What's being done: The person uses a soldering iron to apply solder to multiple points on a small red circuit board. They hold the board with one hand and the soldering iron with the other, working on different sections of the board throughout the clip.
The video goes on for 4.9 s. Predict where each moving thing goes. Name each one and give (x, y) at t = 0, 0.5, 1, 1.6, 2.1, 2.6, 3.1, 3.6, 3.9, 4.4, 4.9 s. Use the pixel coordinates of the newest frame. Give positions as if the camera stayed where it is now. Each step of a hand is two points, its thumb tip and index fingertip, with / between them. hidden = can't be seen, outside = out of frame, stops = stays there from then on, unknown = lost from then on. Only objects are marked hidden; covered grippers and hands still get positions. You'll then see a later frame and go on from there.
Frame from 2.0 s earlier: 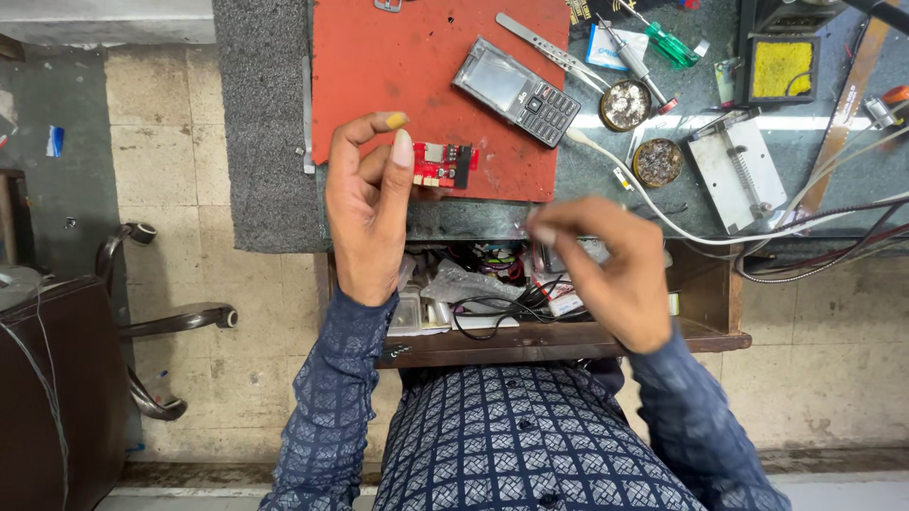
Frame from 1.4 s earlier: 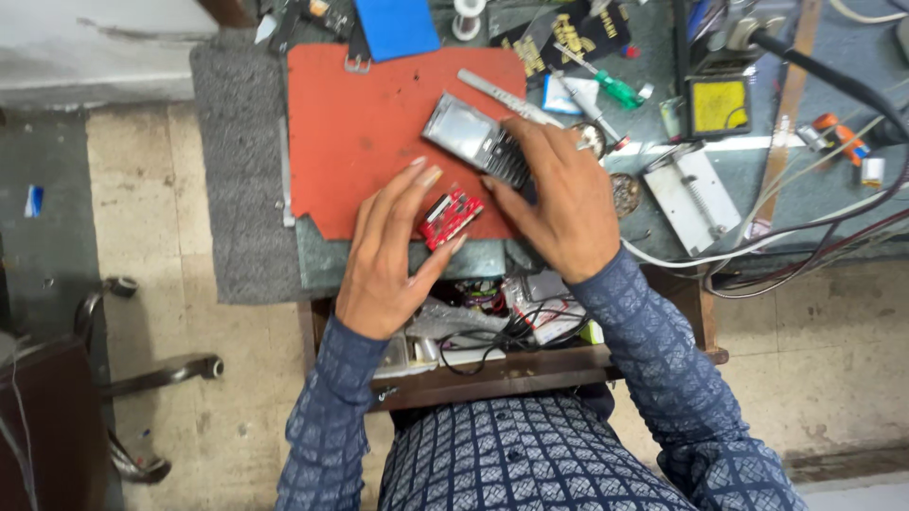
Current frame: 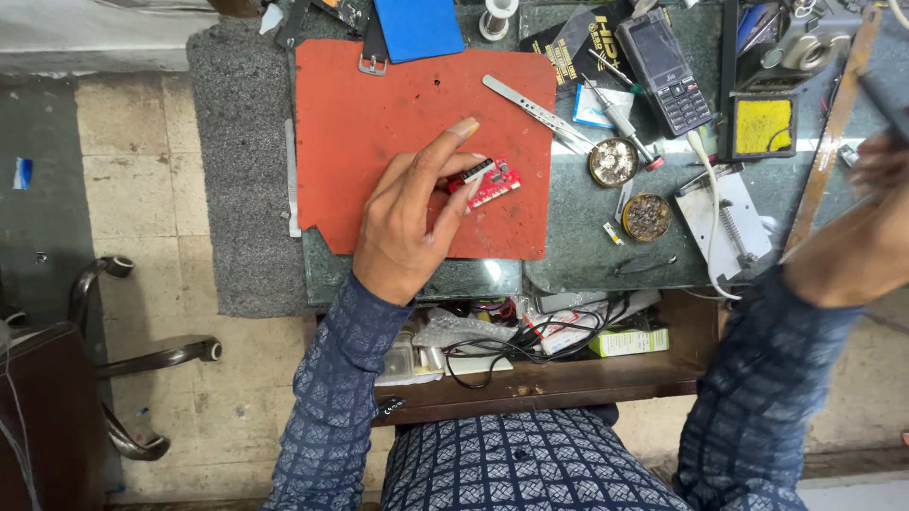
small red circuit board: (484, 183) (470, 162) (476, 164) (486, 168) (487, 172) (486, 176) stops
black soldering iron: (883, 108) (667, 238) (663, 227) (683, 230) (677, 237) (662, 241) (655, 249) stops
left hand: (470, 185)/(463, 118) (456, 170)/(440, 108) (461, 169)/(446, 108) (470, 173)/(456, 117) (471, 177)/(458, 122) stops
right hand: outside/(874, 137) (639, 205)/(653, 196) (632, 192)/(646, 180) (659, 191)/(671, 187) (651, 194)/(661, 199) (641, 214)/(654, 203) (636, 218)/(649, 207) stops

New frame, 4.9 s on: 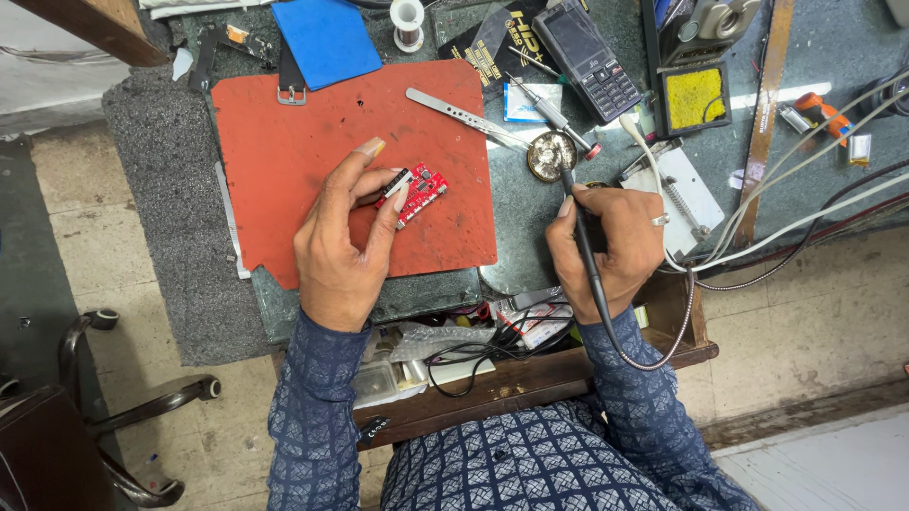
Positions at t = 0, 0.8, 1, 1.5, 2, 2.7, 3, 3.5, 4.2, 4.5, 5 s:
small red circuit board: (416, 193) (419, 192) (421, 190) (407, 187) (395, 190) (387, 202) (393, 192) (388, 204) (392, 206) (393, 199) (402, 202)
black soldering iron: (581, 234) (583, 232) (591, 234) (493, 275) (479, 262) (485, 266) (485, 263) (495, 263) (497, 268) (488, 270) (483, 265)
left hand: (398, 195)/(371, 144) (399, 193)/(371, 141) (397, 189)/(371, 141) (395, 190)/(366, 136) (388, 189)/(366, 148) (378, 192)/(364, 153) (388, 191)/(350, 145) (390, 212)/(369, 155) (394, 238)/(354, 176) (422, 238)/(365, 169) (425, 235)/(383, 160)
right hand: (567, 208)/(579, 195) (568, 204)/(578, 192) (575, 205)/(589, 191) (471, 255)/(466, 232) (454, 241)/(461, 225) (460, 241)/(468, 226) (459, 239)/(470, 223) (467, 234)/(480, 220) (471, 242)/(480, 227) (458, 247)/(469, 231) (462, 246)/(461, 229)

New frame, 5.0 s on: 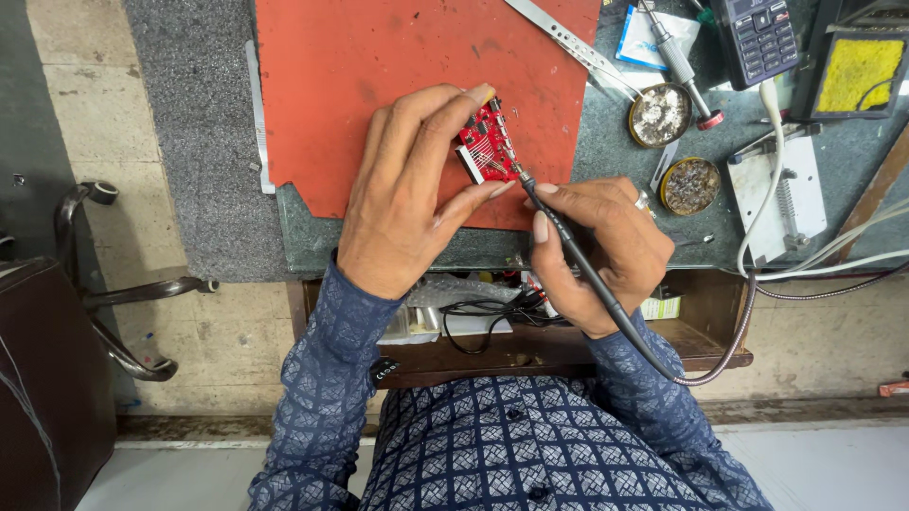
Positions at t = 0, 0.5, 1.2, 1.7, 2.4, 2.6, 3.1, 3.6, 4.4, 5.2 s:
black soldering iron: (567, 240) (551, 236) (547, 236) (546, 235) (547, 235) (547, 236) (548, 237) stops
right hand: (545, 211)/(551, 192) (525, 214)/(540, 192) (520, 209)/(532, 184) (520, 206)/(533, 183) (521, 204)/(533, 184) (523, 206)/(534, 184) (524, 206)/(536, 187) (524, 207)/(536, 188) (521, 207)/(533, 192) (526, 212)/(537, 196)

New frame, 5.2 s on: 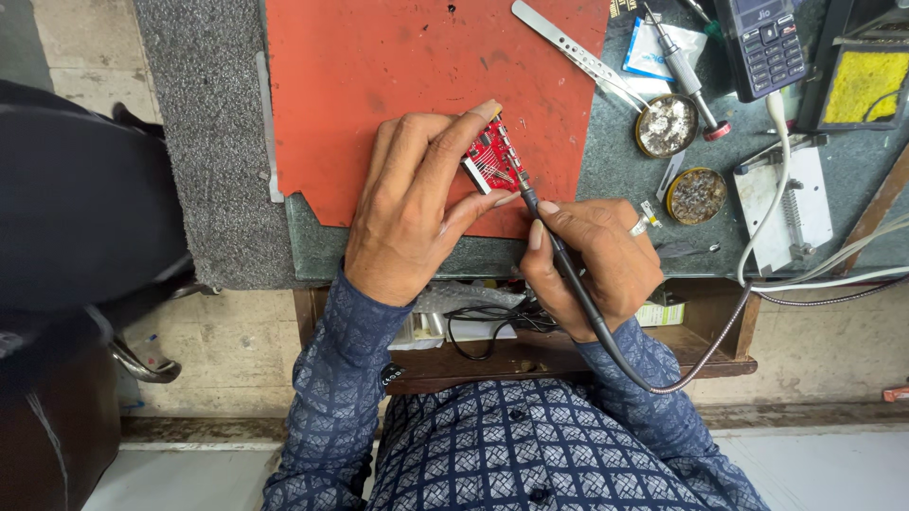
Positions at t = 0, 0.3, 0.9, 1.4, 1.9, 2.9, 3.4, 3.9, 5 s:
small red circuit board: (491, 156) (494, 155) (507, 143) (505, 147) (502, 151) stops
black soldering iron: (560, 253) (565, 253) (605, 237) (603, 254) (603, 260) (567, 267) (561, 265) stops
left hand: (502, 199)/(490, 102) (505, 198)/(487, 100) (507, 209)/(485, 77) (486, 180)/(503, 64) (491, 187)/(501, 84) (488, 189)/(487, 126) (489, 191)/(493, 109) stops
right hand: (534, 222)/(546, 207) (545, 224)/(552, 206) (571, 209)/(597, 199) (566, 214)/(579, 206) (571, 224)/(580, 216) (542, 233)/(558, 221) (535, 227)/(550, 218) stops

